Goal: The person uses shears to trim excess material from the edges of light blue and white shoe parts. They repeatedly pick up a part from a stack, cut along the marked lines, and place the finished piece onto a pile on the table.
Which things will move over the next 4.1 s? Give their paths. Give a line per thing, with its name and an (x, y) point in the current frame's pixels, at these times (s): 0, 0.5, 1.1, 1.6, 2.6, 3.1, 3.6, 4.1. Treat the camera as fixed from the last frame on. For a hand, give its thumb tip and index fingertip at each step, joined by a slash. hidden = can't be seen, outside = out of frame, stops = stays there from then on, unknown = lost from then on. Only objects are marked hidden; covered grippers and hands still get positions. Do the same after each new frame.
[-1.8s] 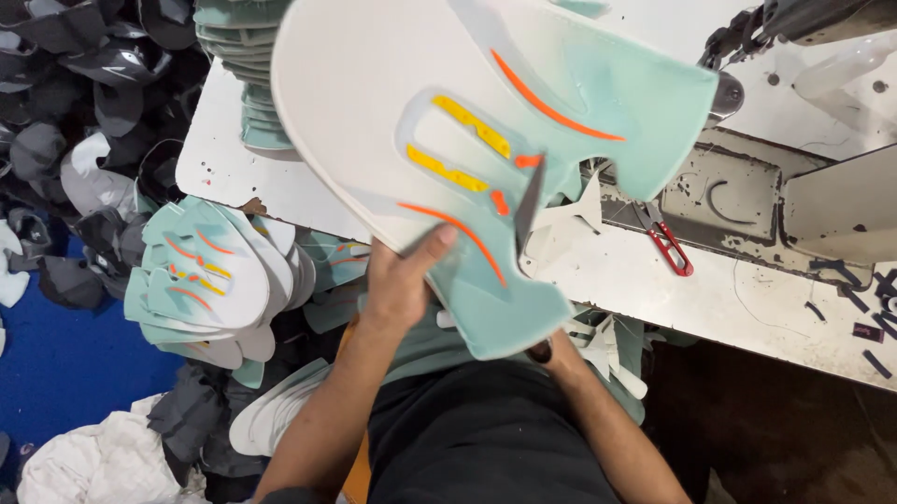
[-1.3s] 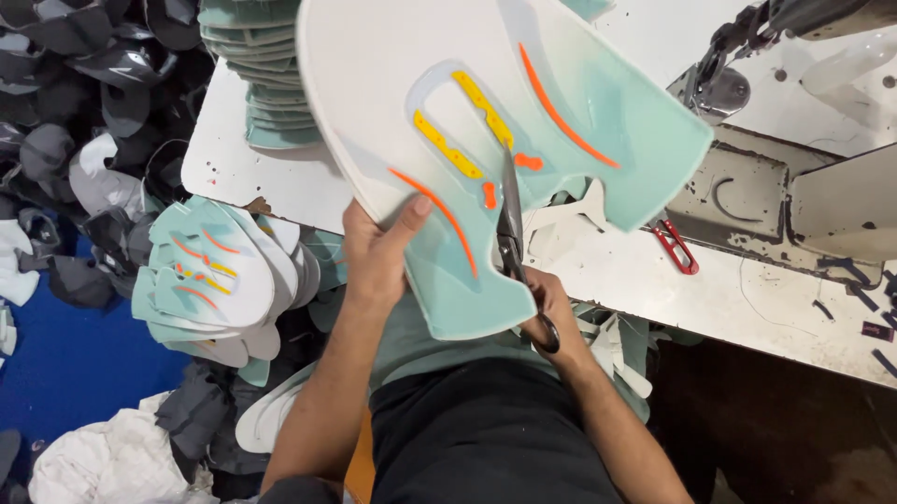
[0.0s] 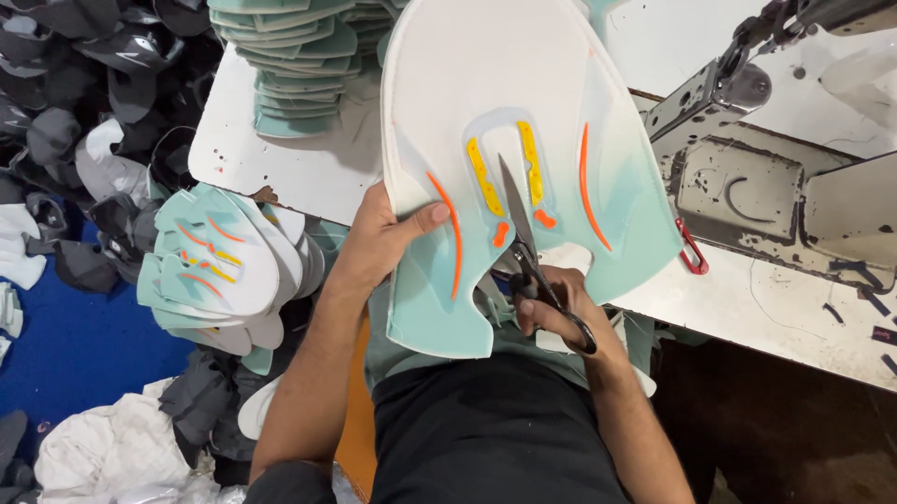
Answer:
large black-handled shears: (528, 256) (511, 254) (510, 265) (509, 261) (503, 251) (505, 236) (498, 204) (484, 187)
mint and white shoe upper: (505, 168) (498, 167) (506, 184) (504, 183) (478, 186) (497, 223) (508, 217) (510, 194)
left hand: (445, 209)/(450, 188) (444, 172)/(411, 126) (441, 196)/(423, 156) (440, 198)/(422, 160) (418, 183)/(411, 149) (438, 213)/(428, 167) (433, 228)/(426, 192) (424, 227)/(418, 193)
right hand: (523, 308)/(526, 310) (513, 305)/(488, 312) (500, 316)/(486, 295) (491, 309)/(494, 312) (498, 304)/(489, 306) (486, 303)/(484, 259) (497, 301)/(491, 264) (489, 296)/(485, 270)

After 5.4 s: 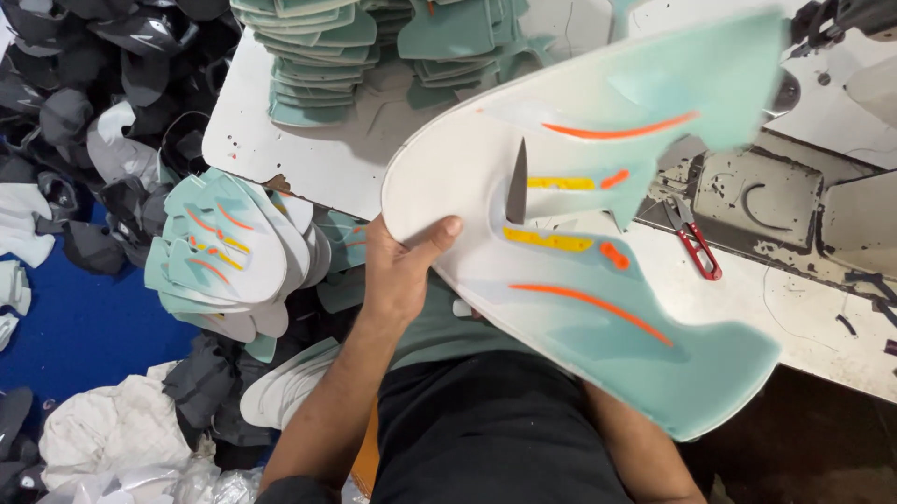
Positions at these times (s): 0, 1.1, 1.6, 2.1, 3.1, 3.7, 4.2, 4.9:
large black-handled shears: (516, 207) (522, 205) (529, 206) (532, 217) (541, 232) (529, 218) (517, 222) (522, 236)
mint and white shoe upper: (554, 213) (553, 180) (538, 169) (535, 185) (540, 249) (499, 263) (507, 258) (47, 167)
left hand: (458, 227)/(448, 197) (470, 239)/(457, 190) (488, 228)/(479, 194) (476, 206)/(474, 174) (479, 216)/(482, 211) (457, 213)/(462, 187) (461, 214)/(467, 188) (25, 212)/outside
right hand: (507, 294)/(496, 295) (514, 307)/(509, 292) (518, 302)/(497, 292) (525, 304)/(514, 299) (565, 285)/(558, 268) (559, 316)/(579, 264) (548, 297)/(562, 257) (508, 271)/(517, 286)

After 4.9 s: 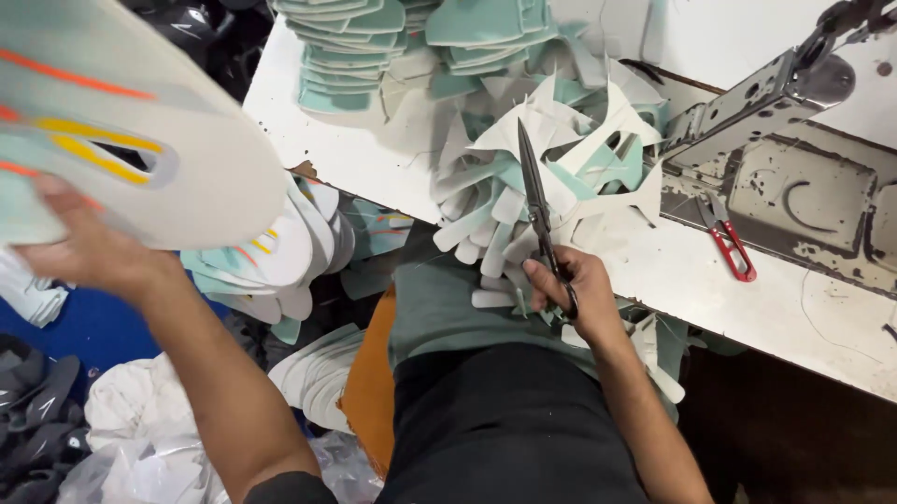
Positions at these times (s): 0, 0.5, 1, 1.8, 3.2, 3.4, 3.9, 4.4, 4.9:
large black-handled shears: (542, 231) (569, 225) (558, 236) (564, 235) (559, 254) (552, 258) (533, 241) (548, 248) (554, 238)
mint and white shoe upper: (91, 147) (253, 227) stops
mint and white shoe upper: hidden hidden hidden (512, 115) (531, 150) (527, 155) (516, 135) (548, 170) (552, 180)
left hand: (70, 190)/(36, 190) outside unknown
right hand: (526, 265)/(535, 282) (550, 264)/(550, 280) (543, 278)/(545, 296) (541, 317)/(538, 271) (561, 313)/(560, 315) (555, 310)/(559, 316) (530, 296)/(531, 310) (534, 294)/(525, 293) (536, 286)/(538, 299)

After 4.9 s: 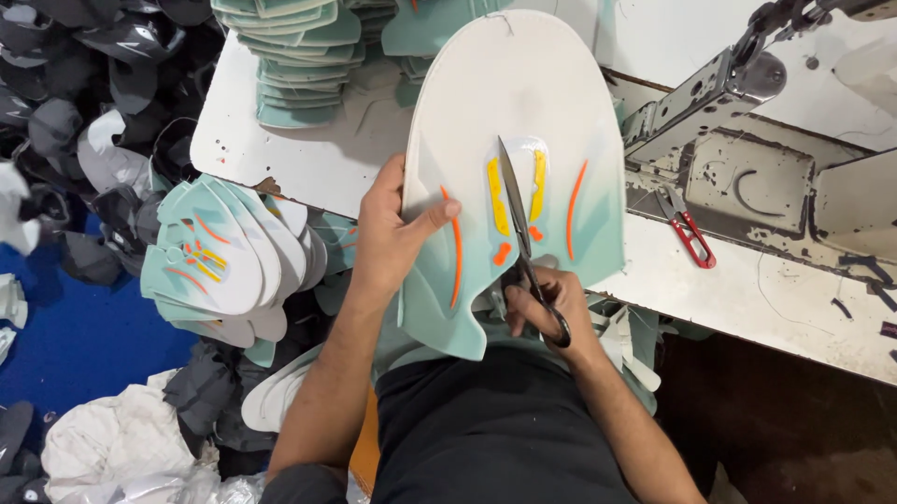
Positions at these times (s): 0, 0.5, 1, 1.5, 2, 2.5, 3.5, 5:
large black-handled shears: (524, 245) (512, 243) (505, 212) (488, 179) (494, 194) (488, 223) (509, 193) (530, 199)
mint and white shoe upper: (517, 189) (507, 224) (514, 220) (520, 184) (528, 195) (523, 226) (516, 166) (529, 168)
left hand: (458, 200)/(439, 164) (440, 193)/(429, 147) (437, 209)/(424, 173) (416, 214)/(407, 175) (433, 227)/(422, 190) (417, 221)/(403, 184) (451, 208)/(445, 173) (464, 193)/(445, 168)
right hand: (510, 294)/(513, 307) (497, 303)/(487, 270) (483, 285)/(478, 260) (491, 298)/(487, 273) (475, 292)/(475, 290) (478, 295)/(476, 306) (516, 302)/(492, 278) (557, 285)/(537, 274)

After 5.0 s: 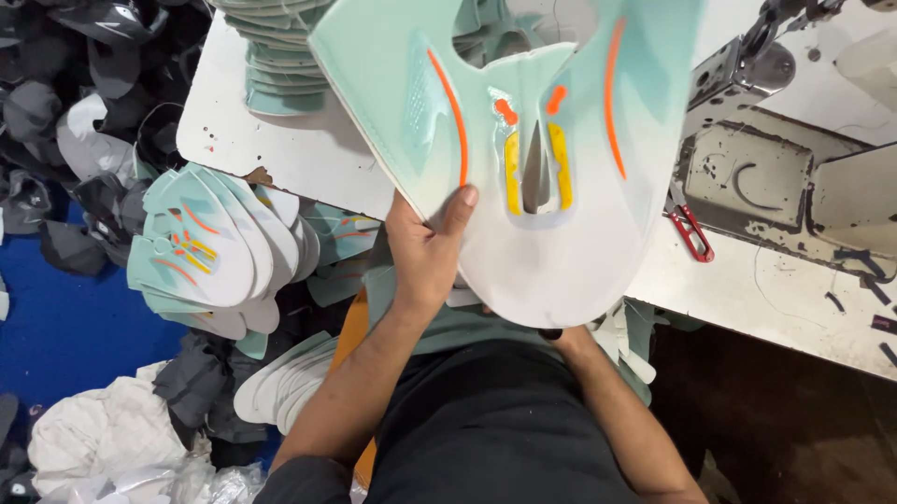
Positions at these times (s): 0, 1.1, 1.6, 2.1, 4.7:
large black-handled shears: (533, 193) (533, 214) (540, 223) (526, 209) (522, 236)
mint and white shoe upper: (537, 165) (549, 201) (544, 238) (508, 253) (225, 247)
left hand: (471, 190)/(450, 163) (474, 205)/(474, 181) (474, 221)/(475, 203) (452, 216)/(457, 184) unknown
right hand: (559, 281)/(539, 269) (564, 264)/(545, 250) (575, 271)/(557, 256) (570, 272)/(554, 255) (508, 277)/(511, 297)

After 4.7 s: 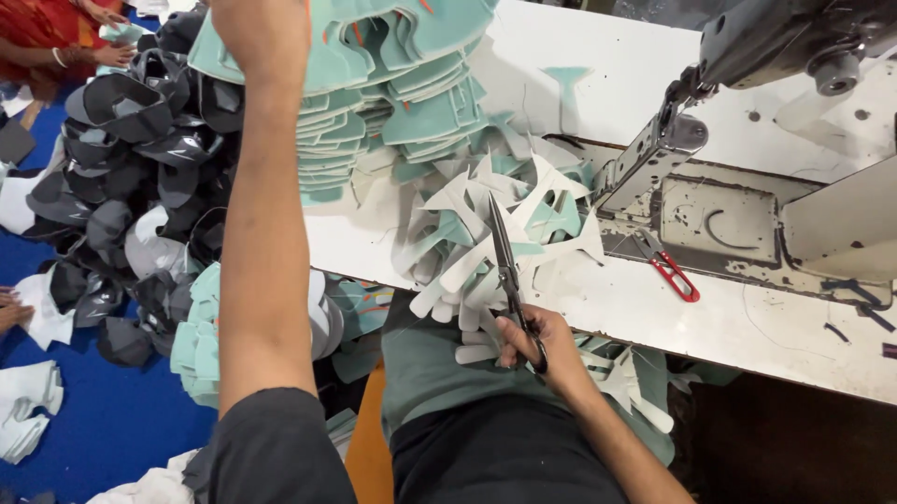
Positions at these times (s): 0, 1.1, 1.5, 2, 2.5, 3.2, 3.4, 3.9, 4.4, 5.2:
large black-handled shears: (509, 283) (515, 271) (525, 285) (520, 289) (516, 290) (493, 294) (502, 296) (504, 288) (494, 272) (489, 239)
mint and white shoe upper: hidden (444, 183) (463, 197) (481, 212) (478, 206) (472, 217) (490, 241) (491, 250) (485, 266) (503, 231)
right hand: (498, 321)/(505, 341) (509, 344)/(517, 309) (513, 318)/(514, 327) (511, 333)/(503, 314) (520, 338)/(523, 341) (494, 342)/(480, 344) (495, 341)/(490, 334) (494, 333)/(494, 340) (484, 322)/(478, 304) (474, 336)/(475, 342)

